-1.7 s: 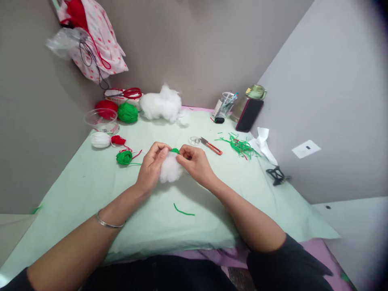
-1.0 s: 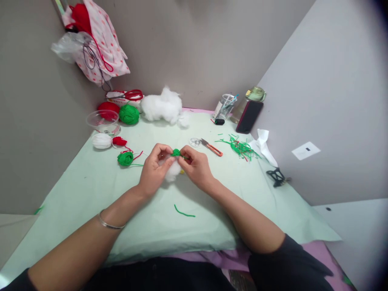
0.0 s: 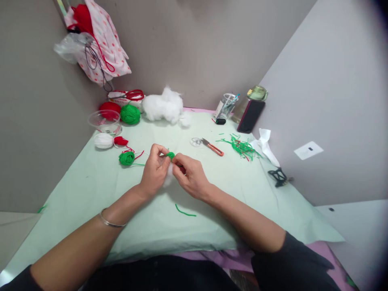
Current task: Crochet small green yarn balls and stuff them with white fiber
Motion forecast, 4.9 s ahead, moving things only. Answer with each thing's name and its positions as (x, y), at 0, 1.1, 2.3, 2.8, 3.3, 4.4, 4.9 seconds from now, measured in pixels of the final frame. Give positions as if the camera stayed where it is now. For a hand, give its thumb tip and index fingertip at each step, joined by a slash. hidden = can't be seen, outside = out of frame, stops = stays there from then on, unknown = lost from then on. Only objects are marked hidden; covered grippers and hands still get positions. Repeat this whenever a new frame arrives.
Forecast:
right hand: (175, 165)/(176, 171) (176, 161)/(178, 167) (177, 165)/(181, 168) (175, 167)/(179, 170) (179, 156)/(184, 162) (177, 159)/(181, 166) (178, 158)/(184, 164)

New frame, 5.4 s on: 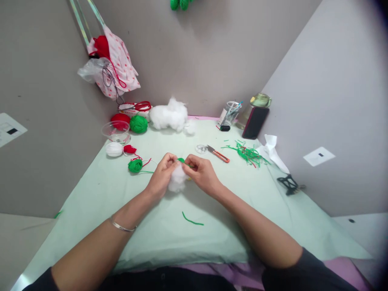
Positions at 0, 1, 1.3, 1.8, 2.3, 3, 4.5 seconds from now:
small wad of white fiber: (178, 178) (178, 176) (178, 175) (181, 174) (178, 174) (174, 169) (178, 172)
right hand: (183, 165)/(190, 170) (185, 166)/(193, 171) (186, 172)/(186, 173) (186, 162)/(194, 169) (184, 168)/(188, 173) (182, 162)/(184, 162) (184, 162)/(181, 161)

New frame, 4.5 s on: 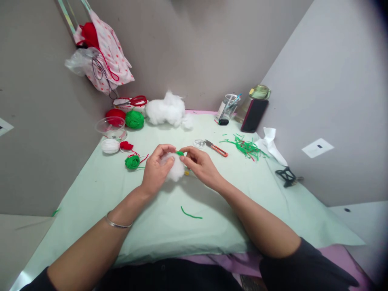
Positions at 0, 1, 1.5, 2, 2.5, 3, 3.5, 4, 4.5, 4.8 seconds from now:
small wad of white fiber: (175, 167) (178, 170) (176, 174) (180, 173) (184, 176) (182, 172) (178, 171) (180, 173) (178, 171) (174, 171)
left hand: (173, 157)/(174, 151) (176, 155)/(176, 153) (175, 160)/(175, 156) (177, 161)/(173, 156) (179, 163)/(179, 162) (183, 159)/(177, 157) (179, 156)/(171, 157) (184, 159)/(176, 158) (180, 160)/(173, 156) (179, 156)/(172, 156)
right hand: (181, 158)/(178, 156) (183, 158)/(179, 154) (180, 162)/(178, 161) (182, 158)/(181, 158) (182, 161)/(183, 159) (185, 158)/(186, 159) (180, 160)/(181, 157) (185, 159)/(184, 160) (183, 163)/(177, 161) (177, 168)/(171, 159)

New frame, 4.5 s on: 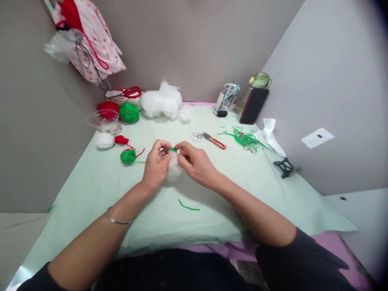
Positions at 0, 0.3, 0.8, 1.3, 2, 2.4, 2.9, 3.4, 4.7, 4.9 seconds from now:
small green crocheted ball: (172, 150) (173, 150) (174, 148) (174, 149) (173, 149) (176, 147) (170, 148) (175, 147) (171, 147) (177, 144)
right hand: (180, 156)/(174, 154) (174, 161)/(166, 152) (177, 154)/(180, 156) (178, 153)/(179, 156) (176, 156)/(181, 162) (179, 152)/(184, 159) (177, 158)/(177, 163) (179, 153)/(184, 158) (175, 155)/(178, 161) (181, 151)/(184, 156)

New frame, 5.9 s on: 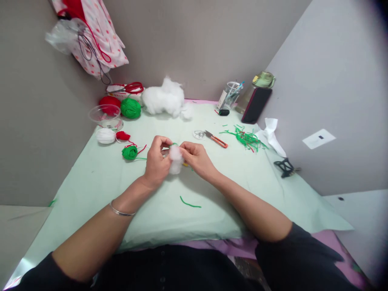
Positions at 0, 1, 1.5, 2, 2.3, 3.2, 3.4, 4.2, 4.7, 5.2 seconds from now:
left hand: (176, 151)/(169, 145) (177, 146)/(169, 143) (182, 148)/(171, 146) (177, 145)/(171, 145) (181, 149)/(172, 146) (178, 143)/(168, 145) (177, 144)/(168, 145) (181, 147)/(171, 146) (178, 146)/(170, 146) (185, 148)/(175, 147)
right hand: (177, 149)/(182, 157) (178, 151)/(181, 156) (182, 148)/(183, 154) (180, 152)/(185, 155) (180, 153)/(185, 155) (186, 142)/(188, 138) (184, 148)/(182, 149) (182, 150)/(183, 155) (182, 152)/(183, 153) (185, 147)/(188, 151)

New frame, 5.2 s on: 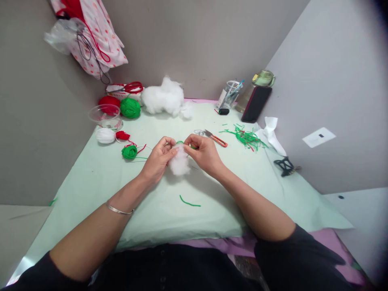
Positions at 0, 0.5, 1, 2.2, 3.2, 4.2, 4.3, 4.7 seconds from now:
small green crocheted ball: (179, 144) (174, 145) (176, 143) (171, 145) (176, 145) (176, 145) (179, 142) (175, 145)
small wad of white fiber: (179, 162) (175, 163) (176, 161) (171, 163) (172, 162) (172, 163) (173, 159) (175, 161)
left hand: (184, 147)/(174, 146) (178, 146)/(169, 146) (180, 146)/(172, 142) (175, 146)/(168, 144) (179, 145)/(173, 145) (179, 145)/(173, 145) (179, 143)/(174, 144) (181, 146)/(172, 147)
right hand: (184, 146)/(187, 150) (179, 152)/(182, 154) (182, 148)/(185, 153) (178, 156)/(174, 158) (179, 149)/(183, 154) (179, 151)/(184, 154) (181, 148)/(187, 153) (181, 147)/(184, 153)

